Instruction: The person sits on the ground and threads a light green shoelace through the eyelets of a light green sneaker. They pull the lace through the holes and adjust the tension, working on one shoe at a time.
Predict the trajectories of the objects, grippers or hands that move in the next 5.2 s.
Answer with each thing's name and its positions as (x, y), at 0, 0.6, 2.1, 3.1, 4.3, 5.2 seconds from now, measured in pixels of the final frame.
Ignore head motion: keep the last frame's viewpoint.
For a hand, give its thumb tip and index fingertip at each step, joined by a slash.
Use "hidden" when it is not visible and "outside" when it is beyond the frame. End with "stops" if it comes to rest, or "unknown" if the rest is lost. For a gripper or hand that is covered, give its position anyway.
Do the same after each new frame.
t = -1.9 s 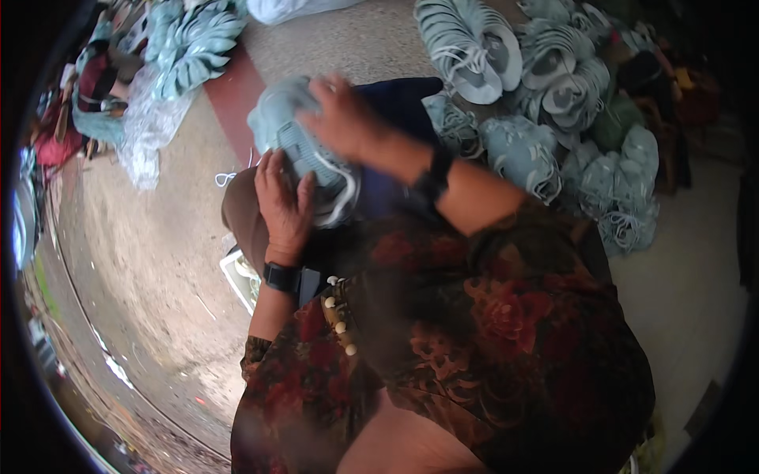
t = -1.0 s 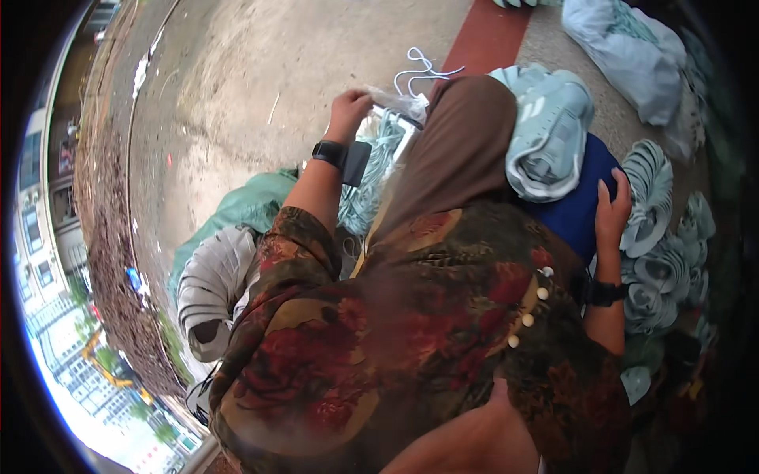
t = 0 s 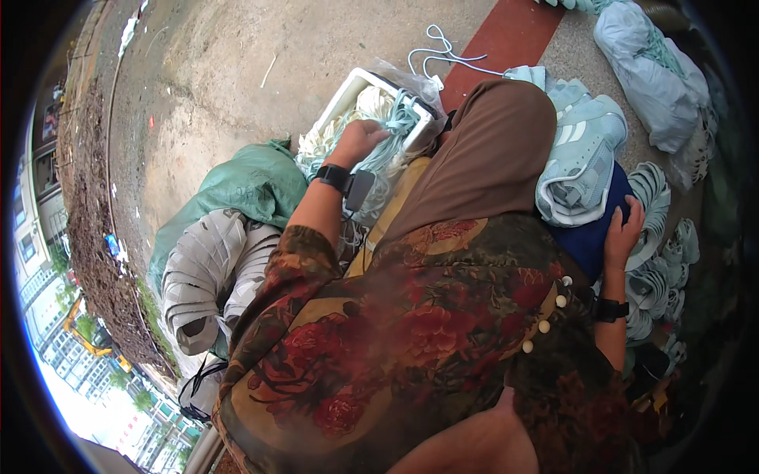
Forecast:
light green sneaker upper: (581, 160) (581, 160) (574, 165) (565, 162) stops
light green flat shoelace: (382, 137) (582, 168) (569, 149) (574, 132) stops
left hand: (386, 134)/(380, 136) (529, 128)/(521, 130) (568, 136)/(567, 132) (574, 124)/(576, 124) (580, 125)/(575, 131) (574, 132)/(568, 126)
right hand: (621, 208)/(628, 197) (625, 212)/(616, 214) (588, 146)/(600, 152) (577, 136)/(590, 142) (585, 145)/(591, 140) (581, 139)/(591, 137)

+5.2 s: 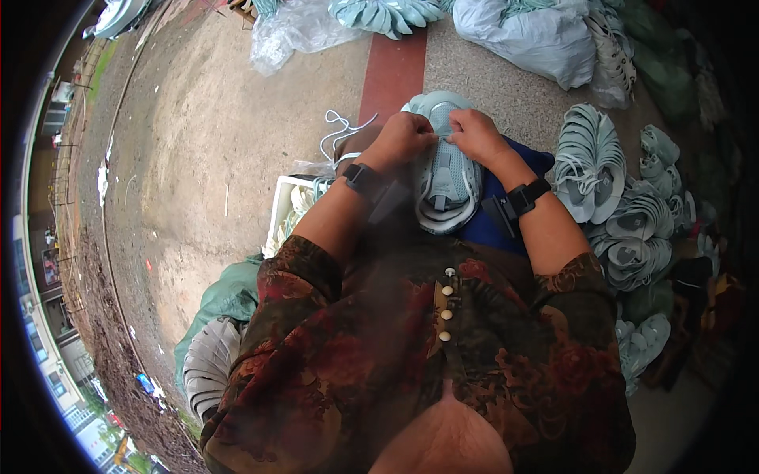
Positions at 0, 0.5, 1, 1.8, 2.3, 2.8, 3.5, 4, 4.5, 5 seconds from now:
light green flat shoelace: (441, 139) (441, 137) (450, 133) (438, 139) (439, 138) (426, 133) (443, 138) (460, 135) (453, 135) (436, 134)
left hand: (433, 138)/(429, 136) (434, 133)/(430, 130) (440, 140)/(436, 137) (430, 135)/(430, 136) (431, 135)/(433, 125) (428, 131)/(424, 129) (423, 142)/(423, 138) (442, 143)/(434, 134) (429, 143)/(426, 137) (355, 137)/(357, 133)
right hand: (449, 138)/(457, 130) (451, 135)/(461, 132) (456, 137)/(461, 133) (447, 133)/(453, 130) (447, 138)/(448, 132) (436, 132)/(437, 131) (461, 137)/(468, 135) (485, 134)/(486, 132) (482, 141)/(475, 127) (480, 137)/(483, 138)

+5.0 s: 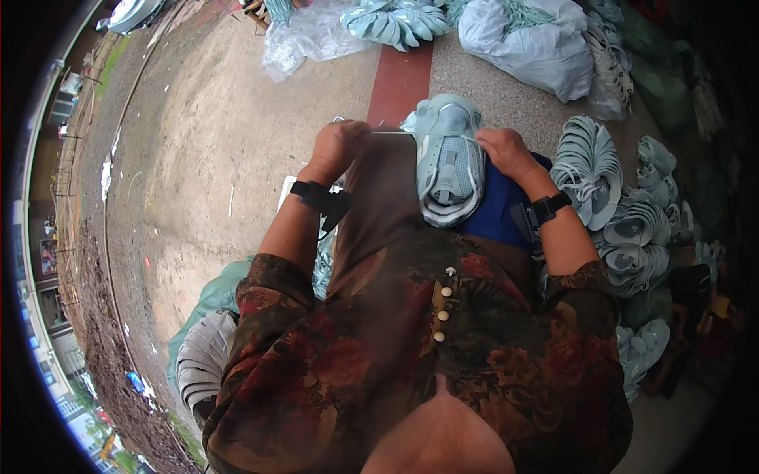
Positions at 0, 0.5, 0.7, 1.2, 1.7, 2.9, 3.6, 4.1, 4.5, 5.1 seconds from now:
light green sneaker upper: (449, 161) (450, 160) (450, 160) (450, 160) (450, 160) (447, 162) (453, 129) (456, 125) (456, 121) (445, 163)
light green flat shoelace: (441, 135) (447, 136) (450, 133) (444, 138) (447, 132) (443, 137) (459, 130) (470, 136) (470, 131) (424, 146)
left hand: (366, 136)/(367, 132) (286, 157)/(286, 152) (240, 172)/(241, 170) (204, 238)/(204, 236) (246, 237)/(245, 248) (423, 158)/(423, 154) (443, 146)/(456, 130) (450, 149)/(447, 148) (463, 152)/(458, 153) (345, 150)/(347, 156)
right hand: (482, 139)/(484, 141) (637, 202)/(638, 202) (664, 242)/(667, 237) (659, 276)/(662, 272) (635, 262)/(637, 265) (461, 131)/(470, 133) (461, 147)/(462, 142) (461, 142)/(466, 149) (473, 143)/(471, 144) (453, 147)/(452, 139)

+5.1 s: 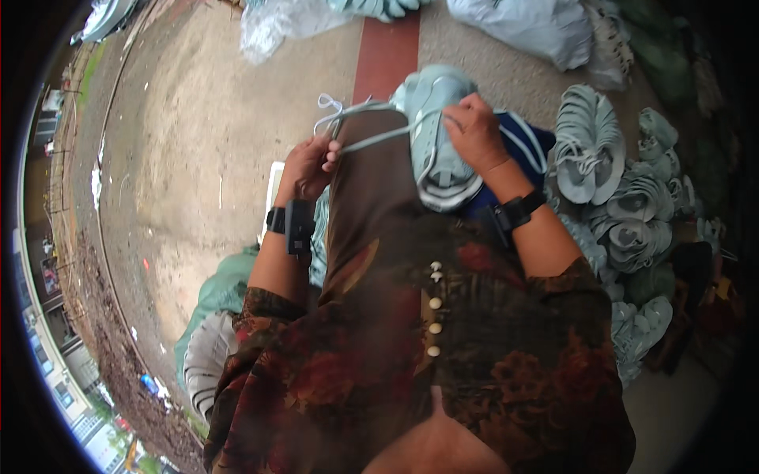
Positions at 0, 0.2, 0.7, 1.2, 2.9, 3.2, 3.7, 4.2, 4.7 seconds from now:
light green flat shoelace: (417, 122) (416, 116) (428, 103) (430, 102) (433, 113) (433, 112) (434, 111) (426, 108) (476, 102)
left hand: (329, 132)/(333, 138) (377, 120)/(379, 125) (432, 100)/(429, 100) (429, 101)/(424, 97) (425, 117)/(428, 110) (424, 112)/(425, 110) (426, 114)/(426, 110) (427, 119)/(427, 112) (439, 134)/(440, 121)
right hand: (450, 121)/(448, 112) (449, 121)/(446, 107) (447, 122)/(446, 105) (445, 122)/(445, 105) (439, 118)/(442, 114) (439, 119)/(442, 111) (445, 118)/(444, 113) (434, 118)/(437, 114) (542, 74)/(535, 77)

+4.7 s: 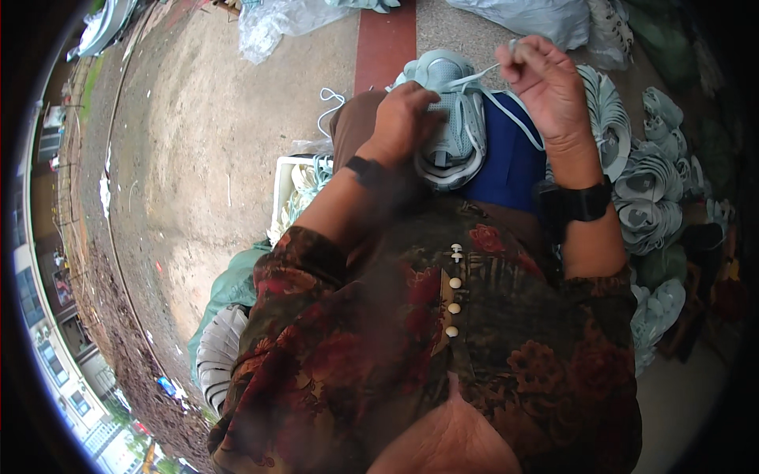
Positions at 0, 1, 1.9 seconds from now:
light green sneaker upper: (448, 121) (450, 141) (450, 141)
light green flat shoelace: (468, 81) (459, 96) (449, 115)
left hand: (438, 117)/(438, 104) (451, 90)/(454, 93) (445, 110)/(447, 105)
right hand: (533, 48)/(526, 51) (465, 89)/(454, 86) (452, 108)/(447, 119)

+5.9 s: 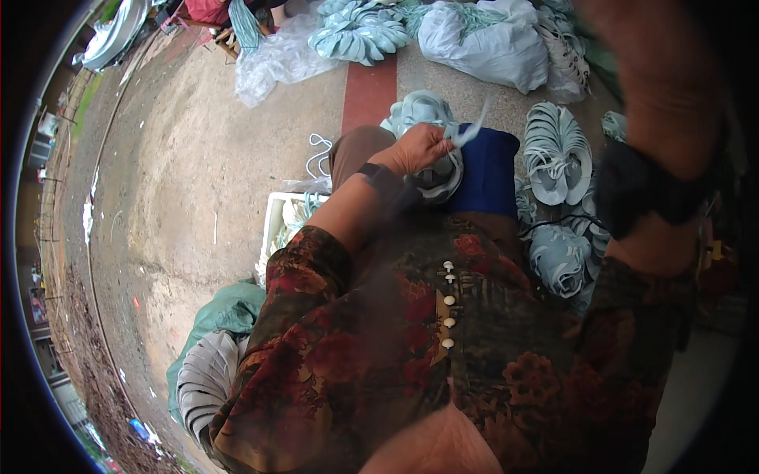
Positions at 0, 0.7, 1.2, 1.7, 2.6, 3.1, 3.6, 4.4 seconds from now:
light green flat shoelace: (463, 136) (443, 182) (436, 187) (425, 168) (427, 152) (424, 157) (437, 156) (449, 184)
left hand: (452, 149)/(448, 146) (459, 179)/(445, 176) (464, 182)/(448, 182) (403, 146)/(415, 124) (394, 122)/(392, 117) (414, 129)/(415, 124) (426, 172)/(430, 173) (435, 227)/(444, 224)
right hand: outside (446, 126)/(449, 127) (449, 124)/(452, 129) (448, 126)/(452, 132) (449, 126)/(458, 134) (452, 124)/(450, 128) (457, 127)/(452, 124) (451, 139)/(441, 134)

